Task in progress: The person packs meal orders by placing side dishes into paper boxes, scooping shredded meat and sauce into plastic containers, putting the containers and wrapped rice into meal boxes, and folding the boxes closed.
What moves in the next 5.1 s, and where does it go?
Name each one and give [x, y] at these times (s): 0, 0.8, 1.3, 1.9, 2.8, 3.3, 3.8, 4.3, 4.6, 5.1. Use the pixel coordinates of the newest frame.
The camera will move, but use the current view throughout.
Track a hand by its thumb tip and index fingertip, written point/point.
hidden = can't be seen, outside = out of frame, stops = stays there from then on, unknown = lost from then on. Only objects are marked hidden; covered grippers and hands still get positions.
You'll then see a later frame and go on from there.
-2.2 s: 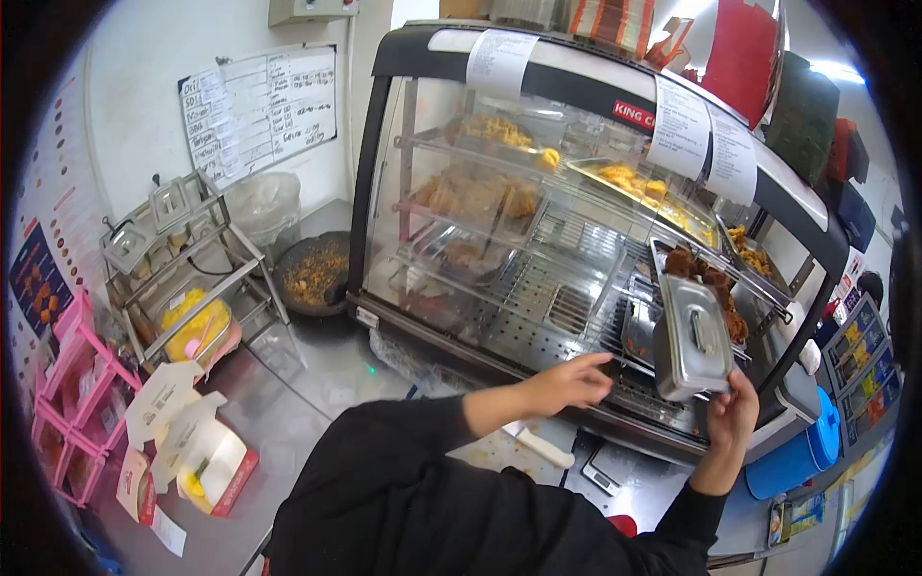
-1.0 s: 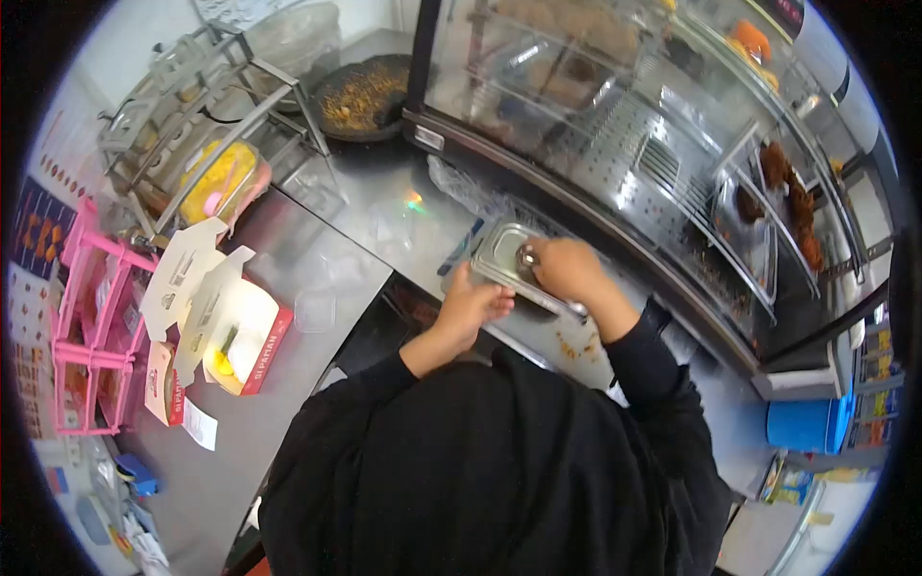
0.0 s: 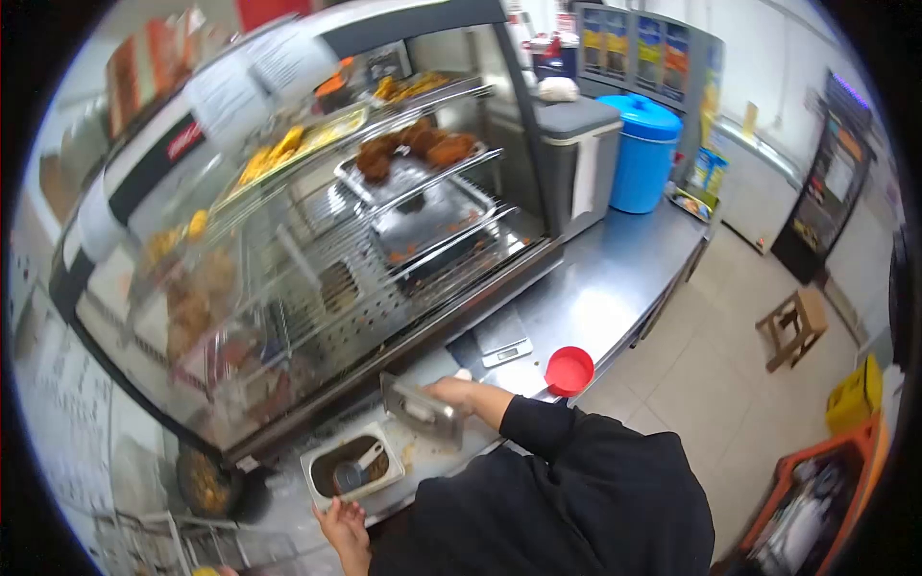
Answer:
steel pan lid with handle: [421, 409] [421, 441] stops
gray measuring scoop: [351, 472] [351, 472] [355, 468] [352, 476] [345, 480] [333, 484] [346, 468] [354, 457] [356, 439] [324, 427]
small clear plastic container: [303, 522] [303, 522] [303, 522] [303, 522] [303, 522] [303, 522] [303, 522] [303, 522] [298, 517] [295, 481]
left hand: [332, 500]/[319, 494] [310, 509]/[303, 502] [340, 511]/[330, 500] [343, 508]/[335, 497] [342, 508]/[330, 502] [344, 506]/[331, 501] [339, 508]/[329, 503] [307, 510]/[271, 512] [305, 516]/[273, 515] [311, 495]/[252, 474]
right hand: [417, 395]/[413, 402] [354, 442]/[354, 434] [361, 460]/[363, 452] [345, 478]/[357, 475] [330, 477]/[346, 479] [339, 507]/[340, 494] [338, 433]/[349, 448] [350, 418]/[357, 436] [354, 396]/[360, 413] [302, 375]/[314, 392]

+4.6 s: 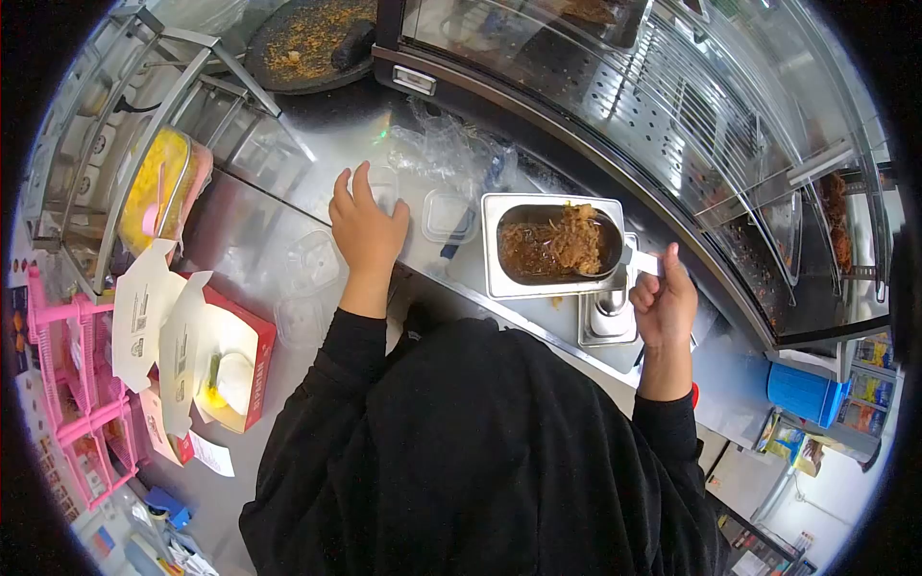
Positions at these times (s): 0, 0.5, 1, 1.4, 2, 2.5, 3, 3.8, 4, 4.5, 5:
gray measuring scoop: [596, 246] [660, 240] [630, 249] [644, 244] [584, 256] [562, 233] [529, 243] [533, 243] [537, 243] [546, 244] [532, 255]
small clear plastic container: [377, 190] [553, 231] [571, 261] [569, 247] [404, 187] [391, 190] stops
left hand: [398, 205]/[365, 165] [540, 269]/[622, 207] [582, 275]/[611, 214] [568, 269]/[592, 206] [423, 201]/[374, 142] [477, 267]/[472, 240] [488, 263]/[487, 242] [492, 266]/[495, 248] [491, 266]/[495, 247] [487, 266]/[488, 246] [333, 327]/[294, 327]
right hand: [677, 246]/[654, 257] [738, 210]/[719, 231] [610, 323]/[634, 304] [641, 351]/[672, 318] [610, 266]/[610, 258] [567, 250]/[570, 251] [562, 256]/[553, 256] [576, 273]/[567, 268] [608, 251]/[589, 248] [627, 256]/[609, 251] [602, 249]/[587, 248]

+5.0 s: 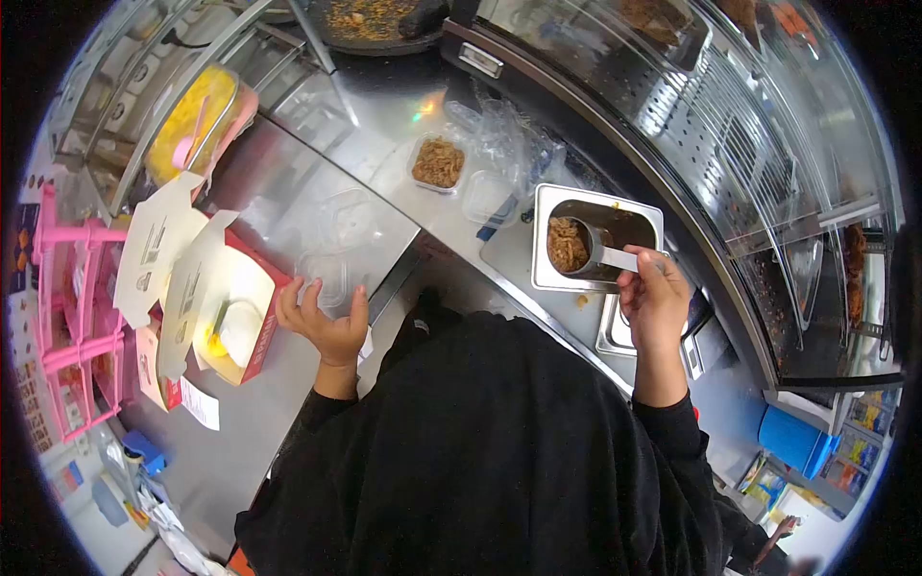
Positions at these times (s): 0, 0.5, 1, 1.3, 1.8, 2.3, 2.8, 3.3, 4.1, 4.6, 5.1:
gray measuring scoop: [578, 246] [572, 247] [576, 240] [604, 235] [633, 242] [647, 246] [652, 229] [646, 227] [549, 256] [564, 246] [553, 239]
small clear plastic container: [350, 219] [350, 219] [350, 219] [363, 194] [357, 187] [589, 251] [596, 242] [538, 218] [516, 203] [514, 200] [495, 195]
left hand: [358, 288]/[319, 280] [357, 287]/[293, 272] [396, 236]/[338, 198] [384, 211]/[343, 178] [374, 210]/[357, 215] [585, 283]/[601, 228] [598, 271]/[595, 219] [546, 249]/[515, 188] [537, 231]/[488, 194] [535, 228]/[486, 191] [518, 221]/[461, 187]
right hand: [642, 253]/[626, 251] [603, 272]/[597, 263] [653, 244]/[634, 240] [682, 253]/[664, 247] [708, 267]/[690, 258] [745, 258]/[723, 251] [676, 332]/[690, 307] [706, 271]/[693, 257] [574, 246]/[569, 248] [594, 287]/[592, 273] [636, 252]/[617, 249]

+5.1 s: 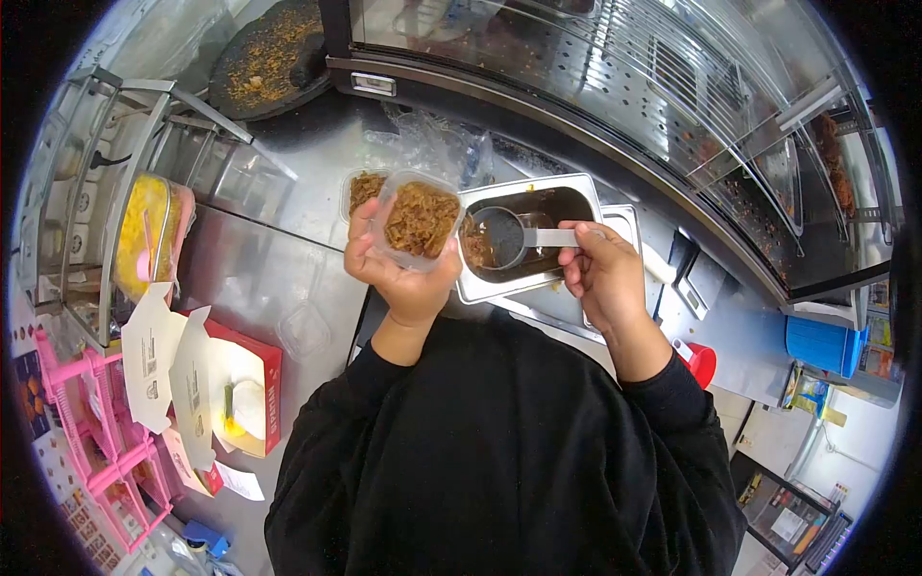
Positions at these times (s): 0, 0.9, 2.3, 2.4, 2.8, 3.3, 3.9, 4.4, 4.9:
rectangular steel food pan: [527, 238] [527, 238] [527, 238] [527, 238] [505, 254] [523, 252] [508, 260] [542, 259] [830, 283]
steel pan lid with handle: [619, 245] [619, 245] [619, 245] [619, 245] [619, 245] [612, 264] [545, 236] [524, 235] [851, 277]
gray measuring scoop: [498, 238] [563, 202] [502, 245] [490, 250] [517, 246] [499, 242] hidden hidden hidden
small clear plastic container: [419, 220] [505, 232] [291, 236] stops
left hand: [449, 238]/[373, 233] [520, 265]/[470, 214] [283, 271]/[244, 266] [292, 274]/[249, 276] [468, 297]/[451, 250] [447, 277]/[439, 232] [445, 265]/[447, 224] [457, 239]/[459, 222] [867, 253]/[852, 231]
right hand: [584, 225]/[564, 227] [627, 316]/[628, 288] [527, 254]/[528, 249] [511, 260]/[510, 252] [543, 244]/[541, 239] [605, 282]/[648, 241] [571, 279]/[551, 252] [582, 247]/[596, 219] [860, 296]/[855, 282]

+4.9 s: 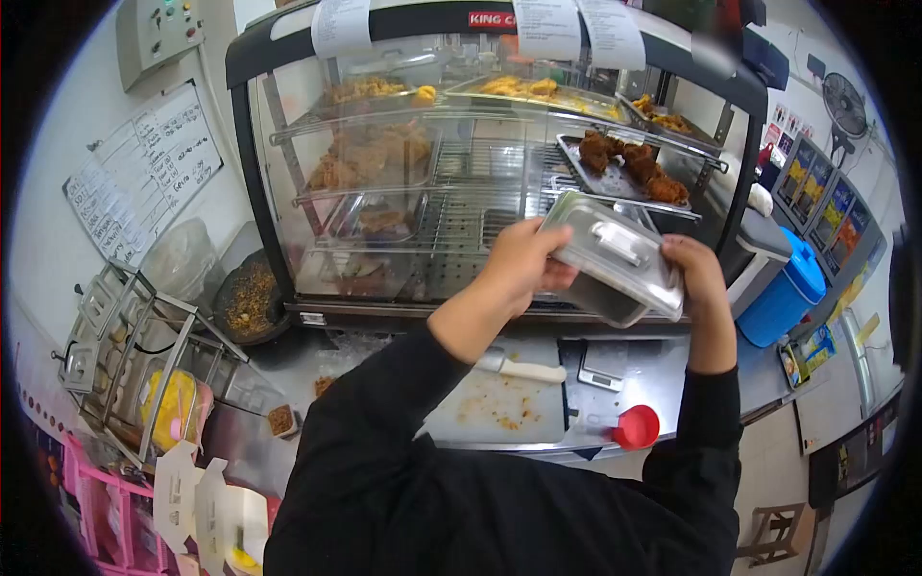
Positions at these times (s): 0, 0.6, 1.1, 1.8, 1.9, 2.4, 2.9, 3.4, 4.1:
rectangular steel food pan: [608, 274] [599, 176] [557, 159] hidden hidden hidden hidden hidden hidden
steel pan lid with handle: [615, 251] [603, 150] [564, 133] hidden hidden hidden hidden hidden hidden
clear plastic container lid: [293, 483] [293, 483] [293, 483] [293, 483] [293, 483] [291, 479] [268, 435] [282, 415] [284, 405]
clear plastic container lid: [362, 396] [362, 396] [362, 396] [362, 396] [362, 396] [362, 396] [361, 404] [368, 391] [319, 386]
left hand: [569, 231]/[570, 230] [590, 146]/[554, 131] [610, 261]/[599, 215] outside unknown
right hand: [667, 246]/[658, 244] [646, 147]/[642, 149] [608, 135]/[602, 138] [575, 117]/[570, 117] [571, 116]/[565, 117] [592, 137]/[583, 137] [366, 424]/[347, 396] [369, 418]/[354, 374] [326, 406]/[306, 366]

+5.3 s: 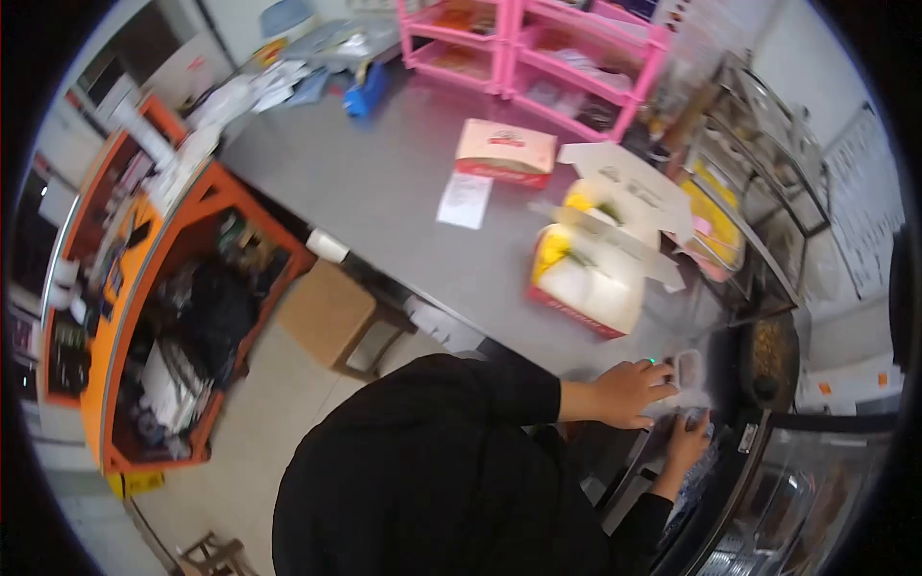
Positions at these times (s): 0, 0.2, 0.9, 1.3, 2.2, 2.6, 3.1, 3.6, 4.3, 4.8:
sliding glass warmer door: [821, 504] [821, 504] [821, 504] [821, 504] [784, 564] outside hidden hidden hidden hidden
left hand: [646, 423]/[674, 389] [580, 434]/[602, 405] [439, 431]/[440, 410] [448, 406]/[456, 394] [502, 435]/[513, 420] [495, 440]/[505, 425] [470, 444]/[481, 432] [415, 330]/[414, 313] [389, 252]/[389, 250] [393, 254]/[387, 251]

